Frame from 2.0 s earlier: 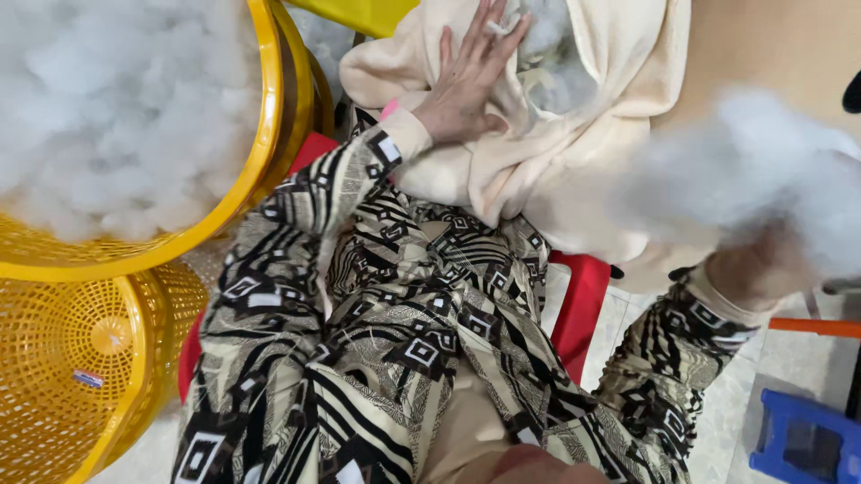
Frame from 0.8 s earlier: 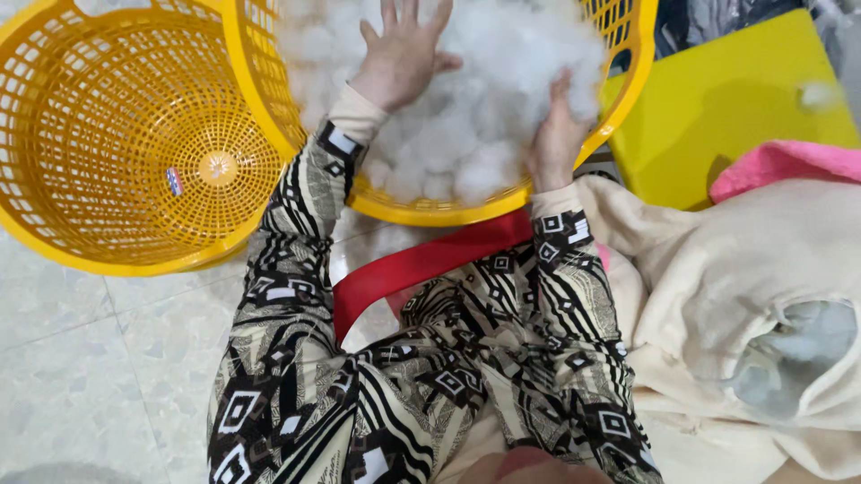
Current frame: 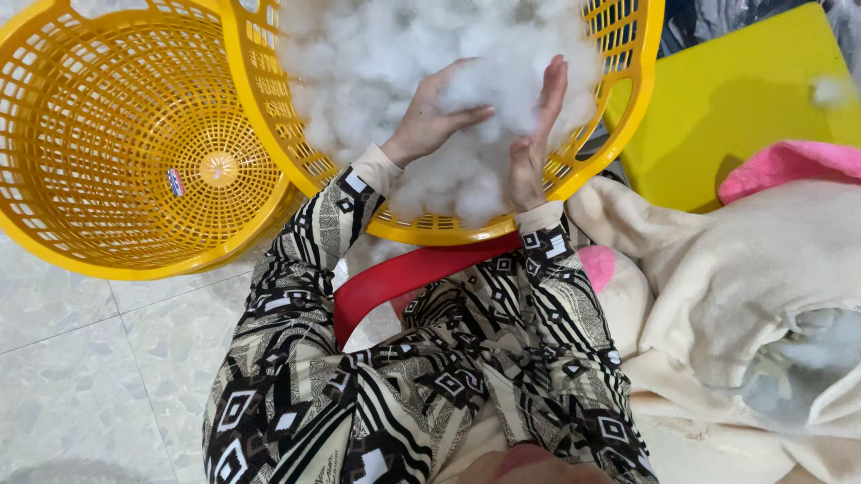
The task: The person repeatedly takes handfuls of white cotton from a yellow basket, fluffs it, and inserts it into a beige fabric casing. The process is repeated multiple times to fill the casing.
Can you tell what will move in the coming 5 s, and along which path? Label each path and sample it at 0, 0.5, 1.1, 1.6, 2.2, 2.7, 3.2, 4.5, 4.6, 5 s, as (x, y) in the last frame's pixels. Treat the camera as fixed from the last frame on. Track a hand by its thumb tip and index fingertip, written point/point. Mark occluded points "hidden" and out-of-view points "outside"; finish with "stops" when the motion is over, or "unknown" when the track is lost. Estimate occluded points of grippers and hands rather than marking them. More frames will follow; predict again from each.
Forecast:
handful of white cotton stuffing: (498, 89) (492, 100) (499, 85) (469, 132) (530, 121) (495, 125) (519, 135) (495, 120) (493, 134) (487, 99)
left hand: (491, 112)/(494, 67) (471, 107)/(467, 87) (464, 106)/(476, 48) (436, 109)/(478, 90) (497, 62)/(497, 24) (467, 72)/(468, 62) (488, 49)/outside (497, 149)/(496, 124) (498, 149)/(496, 119) (487, 117)/(472, 75)
right hand: (526, 145)/(566, 72) (623, 101)/(615, 112) (489, 129)/(534, 52) (475, 142)/(471, 126) (545, 109)/(557, 97) (510, 123)/(520, 114) (549, 126)/(564, 107) (669, 97)/(680, 71) (688, 77)/(724, 47) (577, 78)/(569, 54)

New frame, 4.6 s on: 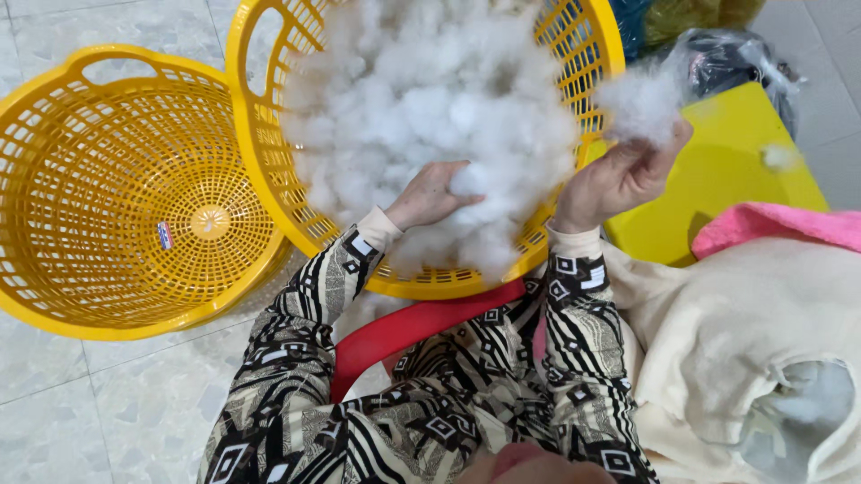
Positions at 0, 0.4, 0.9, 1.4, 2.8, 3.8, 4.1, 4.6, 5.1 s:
handful of white cotton stuffing: (478, 180) (472, 150) (480, 143) (458, 109) (521, 183) (496, 174) (478, 175) (466, 146) (494, 165)
small tuft of white cotton: (779, 157) (779, 157) (779, 157) (779, 157) (779, 157) (741, 122) (720, 106) (664, 62) (525, 125)
left hand: (482, 193)/(480, 168) (472, 165)/(458, 129) (475, 169)/(465, 136) (467, 127)/(437, 79) (394, 96)/(383, 94) (501, 194)/(500, 163) (485, 191)/(489, 167) (455, 136)/(440, 112) (476, 134)/(473, 102)
right hand: (641, 134)/(668, 111) (550, 133)/(542, 114) (557, 127)/(576, 98) (473, 179)/(466, 170) (535, 173)/(542, 161) (750, 110)/(788, 97) (693, 129)/(707, 113) (648, 99)/(653, 81) (498, 149)/(502, 124)

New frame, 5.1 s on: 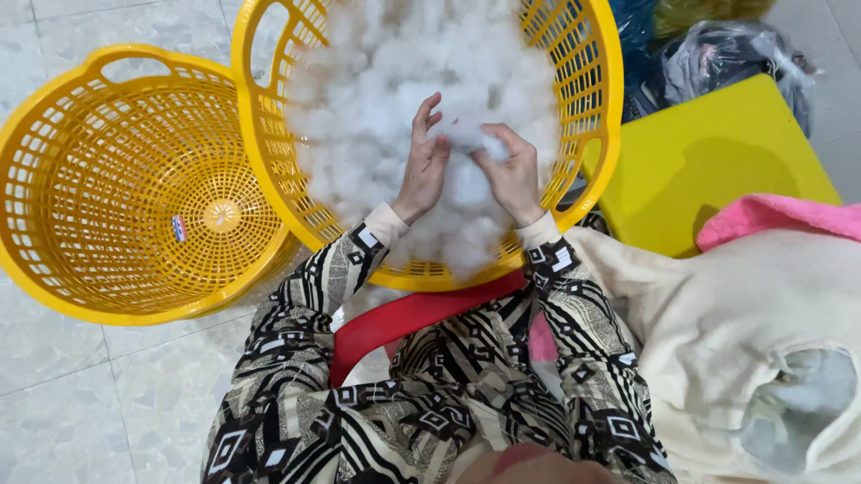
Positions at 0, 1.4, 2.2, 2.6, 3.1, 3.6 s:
handful of white cotton stuffing: (465, 168) (479, 186) (457, 145) (456, 182) (460, 176) (498, 153)
left hand: (445, 137)/(443, 105) (473, 182)/(480, 168) (461, 150)/(457, 104) (459, 145)/(458, 138) (454, 136)/(459, 128) (449, 99)/(445, 67)
right hand: (469, 152)/(473, 127) (511, 167)/(504, 154) (454, 168)/(476, 126) (466, 161)/(468, 150) (473, 171)/(475, 151) (514, 150)/(516, 137)

